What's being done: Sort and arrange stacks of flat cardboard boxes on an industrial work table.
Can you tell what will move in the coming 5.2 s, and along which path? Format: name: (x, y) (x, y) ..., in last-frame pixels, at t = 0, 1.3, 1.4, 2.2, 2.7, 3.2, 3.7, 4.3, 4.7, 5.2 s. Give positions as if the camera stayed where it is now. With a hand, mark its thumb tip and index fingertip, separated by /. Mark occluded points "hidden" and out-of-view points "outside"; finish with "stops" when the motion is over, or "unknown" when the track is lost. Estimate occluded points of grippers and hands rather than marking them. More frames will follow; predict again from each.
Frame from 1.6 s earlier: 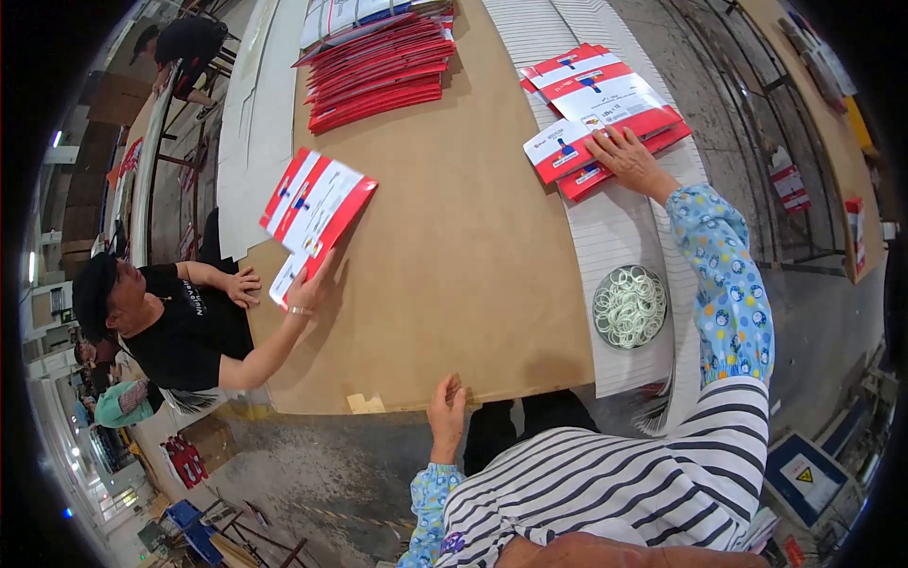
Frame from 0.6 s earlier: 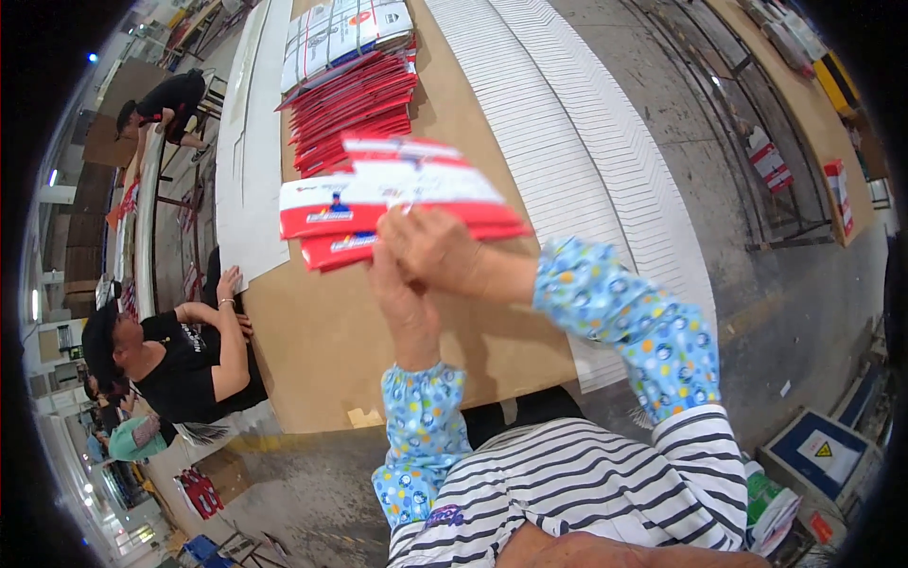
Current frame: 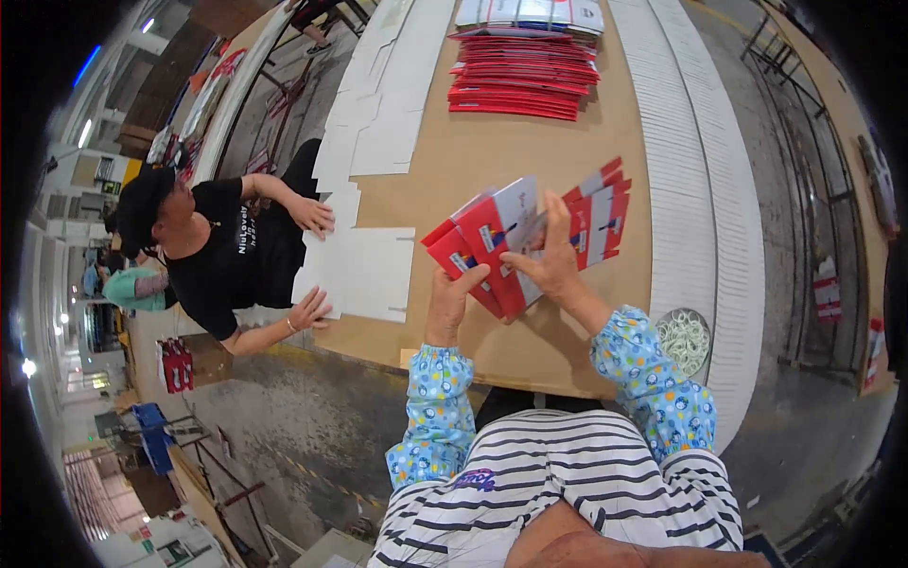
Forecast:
bundle of red and white flat boxes: (525, 241) (563, 335) (562, 341) (559, 376) (561, 378) (555, 382) (554, 381) (556, 384) (555, 374) (578, 331)
batch of red and white flat boxes: (525, 45) (525, 45) (525, 45) (525, 45) (525, 45) (525, 45) (532, 50) (526, 49) (507, 24) (499, 39)
left hand: (486, 265)/(479, 243) (508, 315)/(506, 310) (506, 325)/(503, 320) (504, 369)/(497, 358) (505, 373)/(496, 364) (499, 378)/(490, 368) (497, 378)/(488, 367) (497, 381)/(487, 369) (500, 370)/(491, 361) (523, 313)/(520, 304)
right hand: (506, 254)/(548, 196) (615, 114)/(623, 91) (607, 104)/(615, 77) (613, 93)/(590, 59) (613, 93)/(612, 54) (624, 94)/(609, 68) (618, 90)/(612, 62) (618, 80)/(605, 60) (623, 65)/(607, 49) (676, 143)/(663, 115)

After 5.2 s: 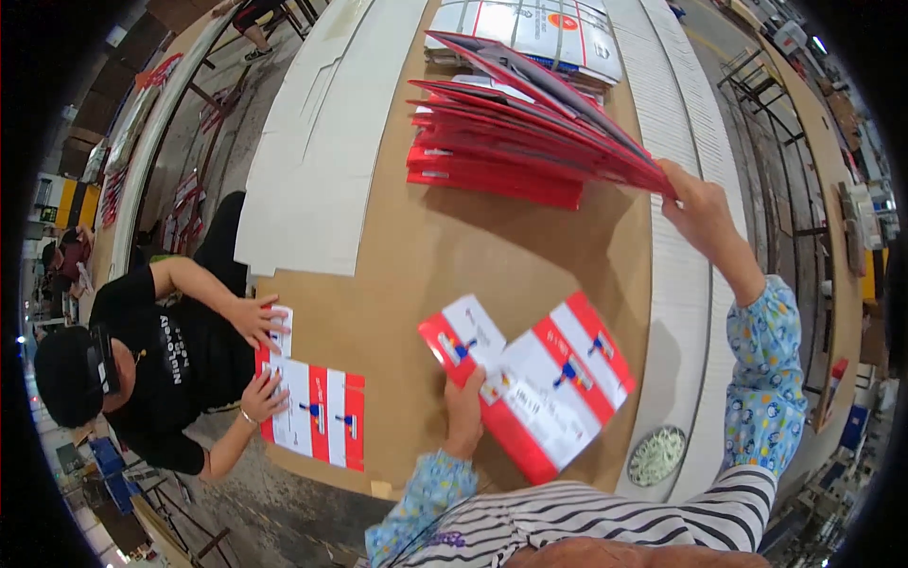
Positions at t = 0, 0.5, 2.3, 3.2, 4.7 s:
bundle of red and white flat boxes: (539, 383) (486, 303) (500, 334) (507, 383) (523, 342)
batch of red and white flat boxes: (536, 121) (552, 263) hidden hidden hidden
left hand: (480, 369)/(476, 355) (461, 295)/(475, 277) (466, 347)/(445, 320) (461, 396)/(454, 378) (465, 335)/(464, 317)
right hand: (666, 195)/(658, 164) (569, 354)/(560, 332) (484, 390)/(477, 356) (589, 94)/(593, 64) (495, 403)/(485, 369)

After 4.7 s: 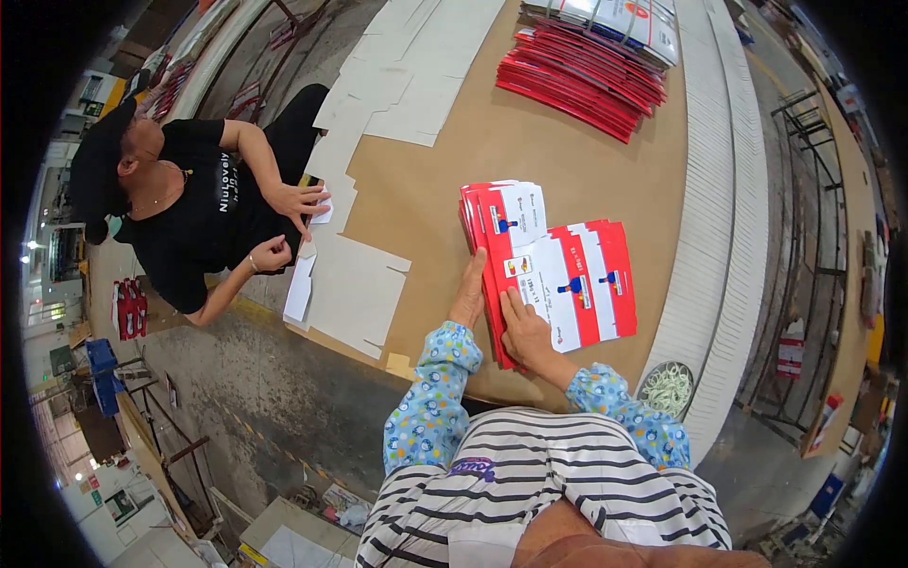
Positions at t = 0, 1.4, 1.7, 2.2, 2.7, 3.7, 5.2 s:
bundle of red and white flat boxes: (546, 277) (555, 240) (563, 240) (560, 233) (561, 234) (567, 252) (577, 261)
left hand: (494, 259)/(495, 246) (546, 276)/(508, 225) (551, 276)/(518, 223) (548, 256)/(517, 219) (553, 269)/(523, 222) (550, 273)/(533, 257) (563, 285)/(545, 264)
right hand: (509, 332)/(507, 293) (551, 271)/(563, 214) (558, 262)/(557, 224) (570, 237)/(582, 199) (575, 238)/(583, 204) (586, 299)/(583, 279) (578, 307)/(579, 284)

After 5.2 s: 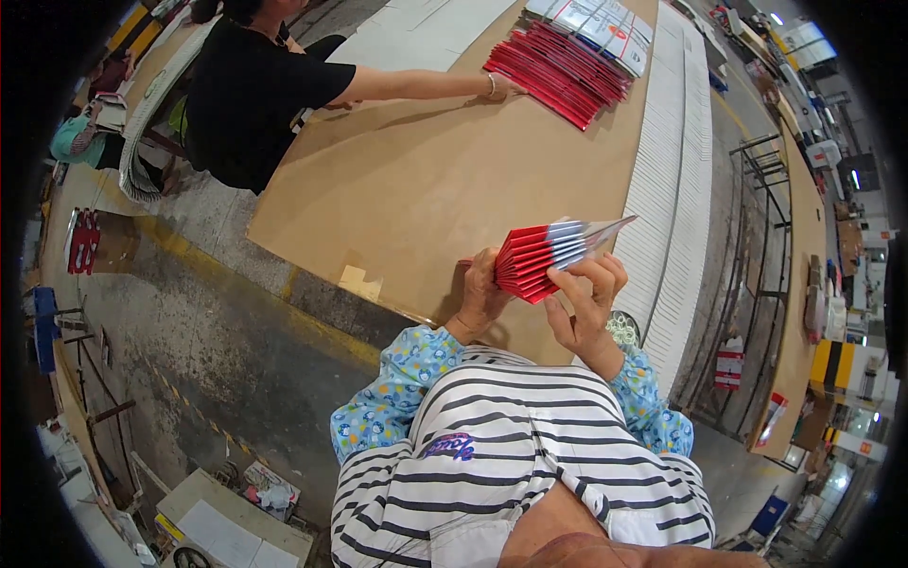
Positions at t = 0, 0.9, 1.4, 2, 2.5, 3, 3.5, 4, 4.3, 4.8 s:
bundle of red and white flat boxes: (550, 254) (551, 257) (550, 253) (554, 260) (553, 263) (553, 269) (546, 266) (555, 268) (559, 275) (539, 248)
left hand: (528, 281)/(512, 256) (529, 284)/(515, 259) (525, 280)/(511, 257) (526, 283)/(513, 258) (530, 286)/(520, 262) (532, 290)/(523, 264) (534, 289)/(522, 261) (535, 301)/(513, 249) (543, 306)/(504, 232) (487, 266)/(464, 219)
right hand: (549, 298)/(555, 272) (547, 296)/(556, 270) (558, 301)/(562, 279) (555, 303)/(561, 289) (554, 297)/(558, 270) (557, 289)/(564, 275) (529, 285)/(555, 240) (636, 251)/(595, 213) (620, 263)/(556, 241) (578, 234)/(518, 229)

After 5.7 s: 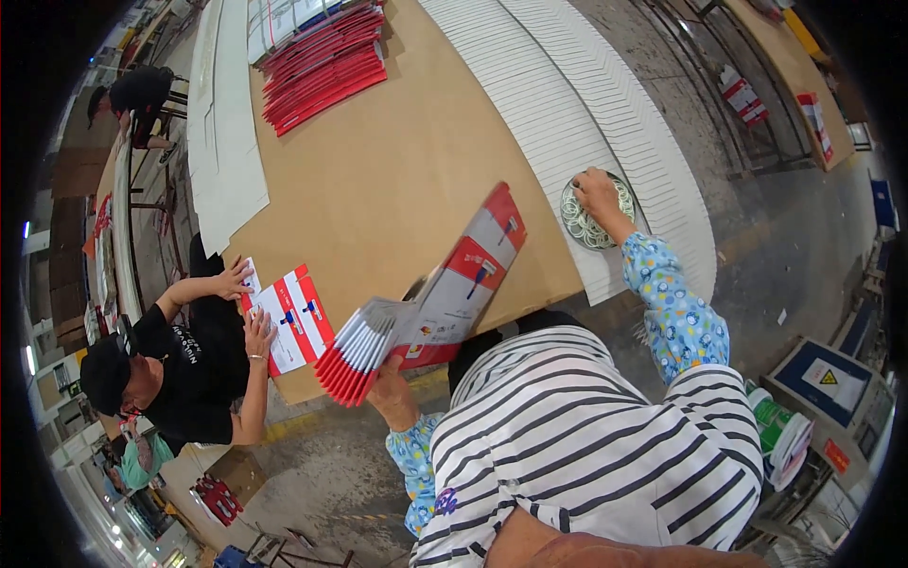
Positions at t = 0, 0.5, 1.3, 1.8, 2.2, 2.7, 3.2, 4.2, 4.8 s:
bundle of red and white flat boxes: (433, 305) (451, 306) (466, 323) (489, 313) (491, 304) (493, 306) (469, 284) (496, 252) (506, 262)
white rubber band: hidden (603, 163) (574, 149) (543, 192) (506, 241) (444, 326) (448, 275) (437, 305) hidden
left hand: (395, 355)/(364, 341) (404, 353)/(373, 345) (397, 349)/(418, 338) (487, 340)/(452, 299) (493, 339)/(456, 288) (493, 308)/(459, 266) (450, 293)/(413, 264) (448, 310)/(450, 307) (444, 307)/(404, 305)
right hand: (576, 189)/(577, 184) (606, 161)/(606, 162) (576, 144)/(577, 145) (434, 290)/(434, 287) (441, 275)/(440, 271) (498, 325)/(489, 328) (481, 232)/(475, 221) (517, 308)/(490, 298) (539, 336)/(508, 305)

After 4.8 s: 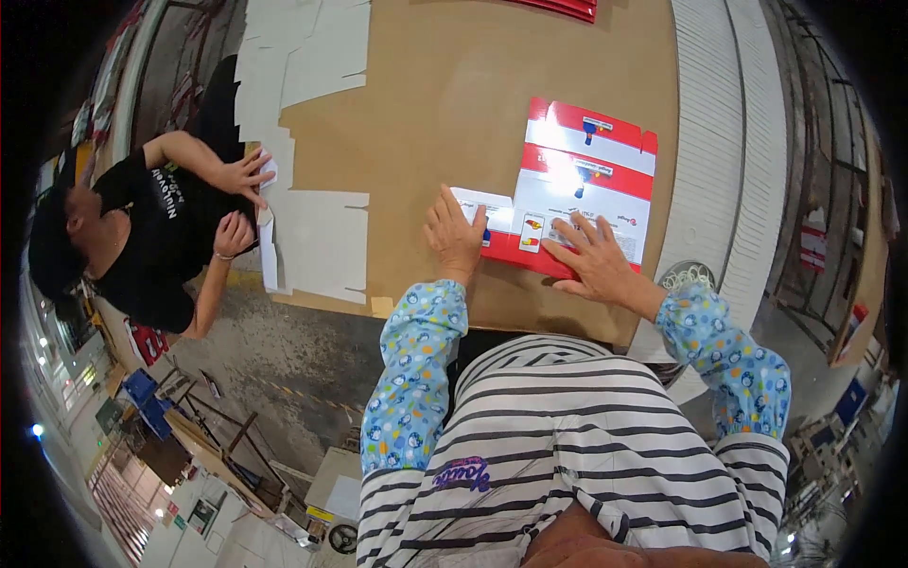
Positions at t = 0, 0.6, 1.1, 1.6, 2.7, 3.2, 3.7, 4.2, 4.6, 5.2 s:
bundle of red and white flat boxes: (567, 202) (575, 222) (557, 199) (569, 189) (516, 141) (513, 165) (497, 141) (499, 145) (612, 231) (708, 440)
white rubber band: hidden hidden hidden hidden hidden hidden hidden (461, 155) (564, 169) (742, 428)
left hand: (481, 209)/(443, 187) (482, 241)/(439, 216) unknown
right hand: (560, 286)/(548, 241) (572, 315)/(558, 277) (553, 289)/(535, 244) (560, 286)/(543, 247) (529, 230)/(507, 191) (501, 200)/(535, 128) (482, 174)/(496, 131) (488, 173)/(518, 137) (588, 244)/(636, 227) (714, 441)/(719, 439)

